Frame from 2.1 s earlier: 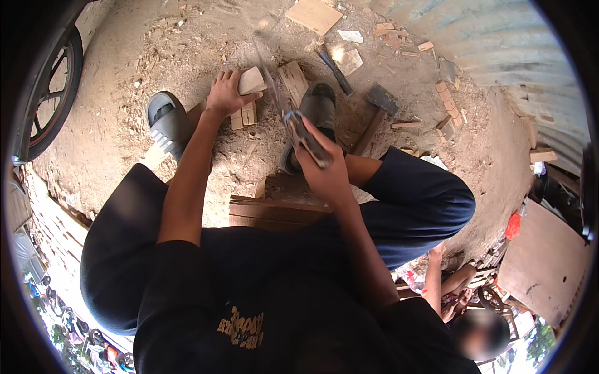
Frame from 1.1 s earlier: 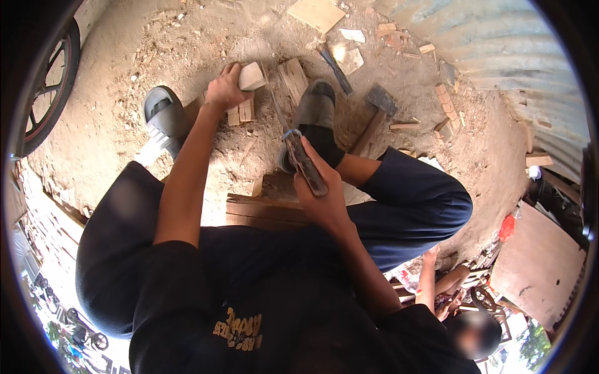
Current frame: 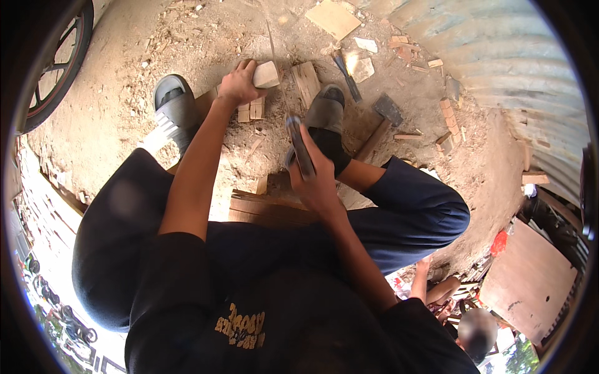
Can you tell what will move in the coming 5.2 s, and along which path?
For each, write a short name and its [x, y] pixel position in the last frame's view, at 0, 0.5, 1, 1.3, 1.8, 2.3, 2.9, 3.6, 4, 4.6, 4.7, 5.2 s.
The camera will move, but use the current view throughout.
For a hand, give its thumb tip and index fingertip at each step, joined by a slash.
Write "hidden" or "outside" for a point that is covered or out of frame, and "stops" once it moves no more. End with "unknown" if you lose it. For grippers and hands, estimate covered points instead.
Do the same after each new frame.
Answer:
hand saw with dark handle: [289, 114] [291, 115] [286, 78] [283, 97] [340, 104] [307, 110] [296, 113] [291, 130] [298, 151] [310, 125] [305, 125] [290, 131]
long wooden beam: [262, 76] [260, 74] [257, 74] [252, 74] [257, 75] [273, 80] [274, 76] [262, 73] [264, 69] [272, 73] [272, 74] [267, 72]
left hand: [265, 89]/[255, 63] [265, 89]/[256, 63] [265, 90]/[255, 65] [259, 92]/[248, 67] [257, 87]/[257, 66] [283, 94]/[264, 70] [284, 91]/[267, 65] [273, 82]/[257, 64] [275, 83]/[255, 67] [283, 88]/[262, 66] [283, 89]/[262, 68] [279, 86]/[258, 66]
right hand: [295, 161]/[301, 125] [293, 167]/[304, 129] [287, 127]/[299, 91] [282, 161]/[294, 121] [338, 149]/[352, 116] [308, 160]/[322, 125] [296, 163]/[308, 130] [287, 192]/[307, 146] [297, 218]/[311, 175] [312, 178]/[325, 139] [308, 178]/[320, 141] [293, 199]/[302, 157]

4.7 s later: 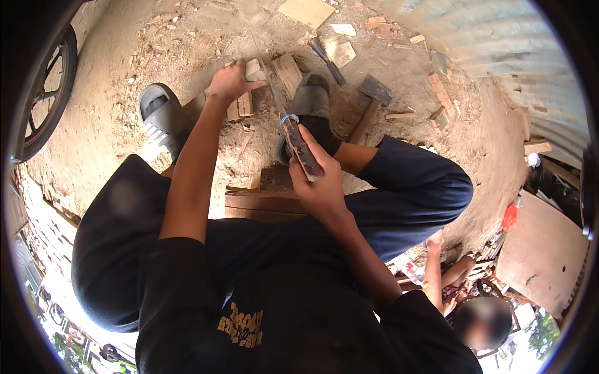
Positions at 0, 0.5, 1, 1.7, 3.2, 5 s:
hand saw with dark handle: [284, 110] [271, 119] [287, 141] [285, 163] [265, 74] [278, 122]
right hand: [293, 163]/[301, 124] [282, 187]/[286, 144] [298, 208]/[306, 163] [299, 234]/[307, 180] [277, 116]/[283, 80] [292, 169]/[295, 125]

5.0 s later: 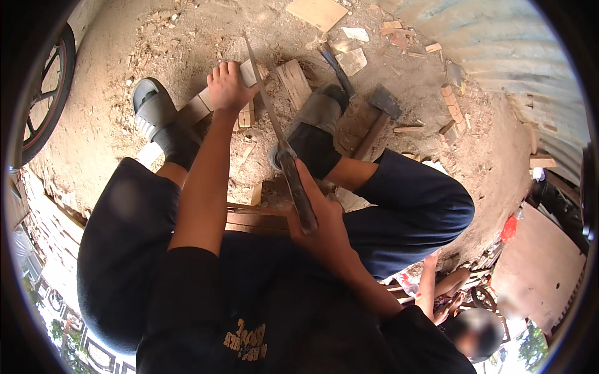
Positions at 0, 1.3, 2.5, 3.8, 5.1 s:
hand saw with dark handle: [282, 142] [283, 129] [283, 123] [280, 134] [276, 144]
long wooden beam: [246, 74] [240, 67] [251, 68] [245, 68] [232, 69]
left hand: [261, 79]/[235, 65] [250, 76]/[229, 63] [235, 57]/[233, 64] [232, 57]/[228, 66] [227, 57]/[225, 65]
right hand: [294, 193]/[300, 147] [272, 192]/[292, 147] [298, 177]/[310, 145] [284, 192]/[294, 156] [268, 217]/[287, 172]

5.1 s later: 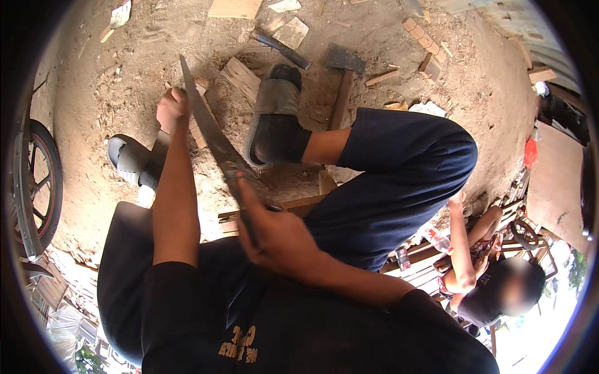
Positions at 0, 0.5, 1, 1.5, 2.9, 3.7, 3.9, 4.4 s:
hand saw with dark handle: [225, 157] [239, 155] [203, 100] [221, 126] [222, 121] [225, 128] [195, 89] [211, 126]
long wooden beam: [185, 96] [187, 94] [194, 93] [191, 95] [197, 91] [203, 90] stops
right hand: [242, 227]/[246, 178] [248, 201]/[251, 154] [228, 158]/[230, 118] [237, 173]/[238, 131] [239, 150]/[235, 123] [238, 155]/[233, 124] [222, 128]/[221, 102] [229, 158]/[229, 138]

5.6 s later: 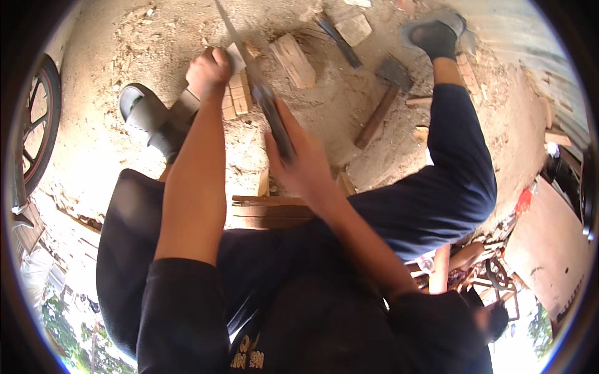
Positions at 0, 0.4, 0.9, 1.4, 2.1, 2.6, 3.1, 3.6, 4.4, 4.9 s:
hand saw with dark handle: [257, 82] [260, 75] [274, 99] [285, 99] [265, 103] [254, 99] [260, 106] [318, 135] [274, 107] [270, 125]
long wooden beam: [233, 59] [242, 53] [244, 49] [248, 48] [241, 56] [231, 56] [226, 49] [231, 52] [232, 50] [225, 47]
left hand: [217, 51]/[216, 57] [218, 45]/[210, 38] [225, 40]/[213, 32] [224, 39]/[213, 32] [220, 48]/[212, 41] [218, 45]/[216, 55] [216, 43]/[214, 54] [248, 66]/[214, 52] [249, 60]/[218, 49] [241, 58]/[211, 50]
right hand: [265, 125]/[274, 92] [277, 122]/[278, 96] [289, 148]/[295, 116] [298, 134]/[299, 103] [274, 140]/[275, 111] [266, 146]/[274, 112] [266, 167]/[277, 136] [328, 192]/[337, 160] [285, 155]/[295, 122] [286, 191]/[294, 155]

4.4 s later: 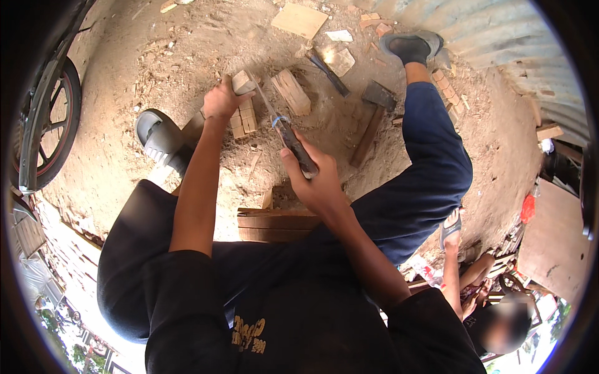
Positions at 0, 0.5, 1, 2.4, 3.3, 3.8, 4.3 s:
hand saw with dark handle: [275, 117] [272, 130] [292, 149] [278, 118] [294, 164] [295, 158] [259, 85]
right hand: [285, 155]/[293, 131] [287, 185]/[293, 157] [307, 192]/[313, 164] [296, 159]/[300, 139] [319, 208]/[323, 181] [314, 204]/[319, 178] [276, 109]/[276, 101]

